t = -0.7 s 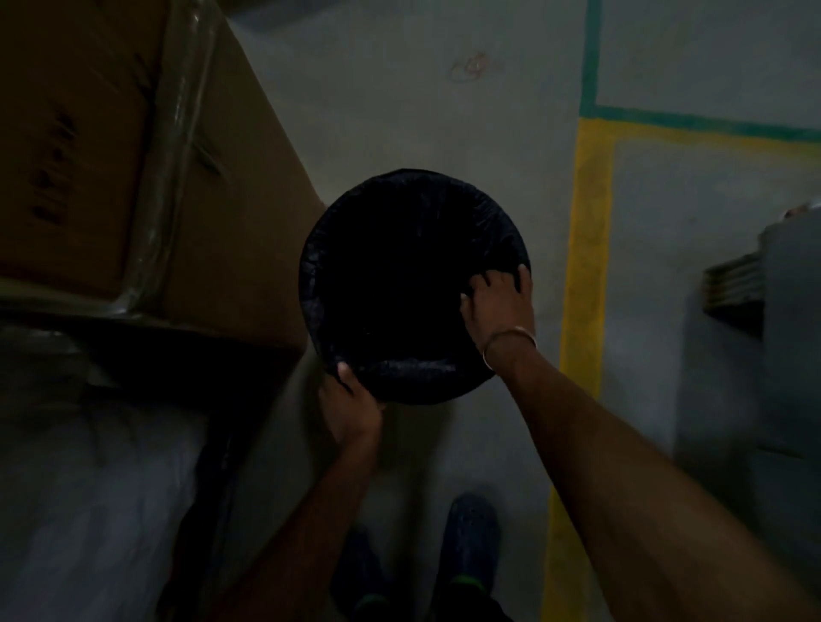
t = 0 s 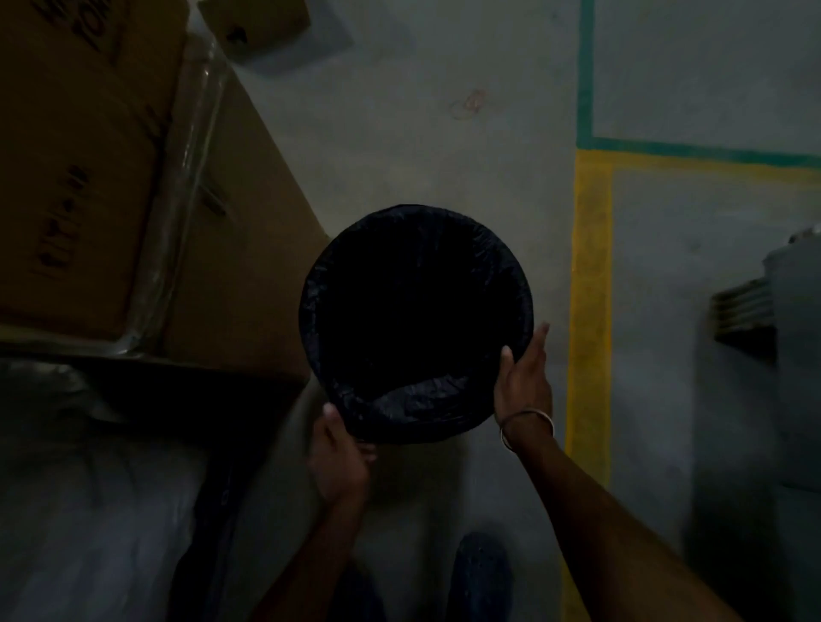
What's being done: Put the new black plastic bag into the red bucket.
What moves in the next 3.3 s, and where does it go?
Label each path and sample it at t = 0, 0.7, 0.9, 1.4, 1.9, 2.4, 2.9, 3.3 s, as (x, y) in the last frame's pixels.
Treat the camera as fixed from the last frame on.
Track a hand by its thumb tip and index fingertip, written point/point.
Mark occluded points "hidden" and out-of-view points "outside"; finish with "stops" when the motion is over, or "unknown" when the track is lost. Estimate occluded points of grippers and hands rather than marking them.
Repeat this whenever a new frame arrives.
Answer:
left hand: (332, 409)/(343, 415) (355, 418)/(335, 403) (298, 379)/(291, 375) (298, 319)/(297, 322) (403, 357)/(391, 312) (403, 363)/(383, 332) (417, 394)/(392, 363) (415, 345)/(399, 335)
right hand: (506, 349)/(543, 323) (519, 383)/(511, 381) (556, 312)/(557, 308) (502, 268)/(525, 247) (455, 320)/(445, 298) (456, 335)/(457, 308) (460, 369)/(459, 357) (441, 335)/(443, 333)

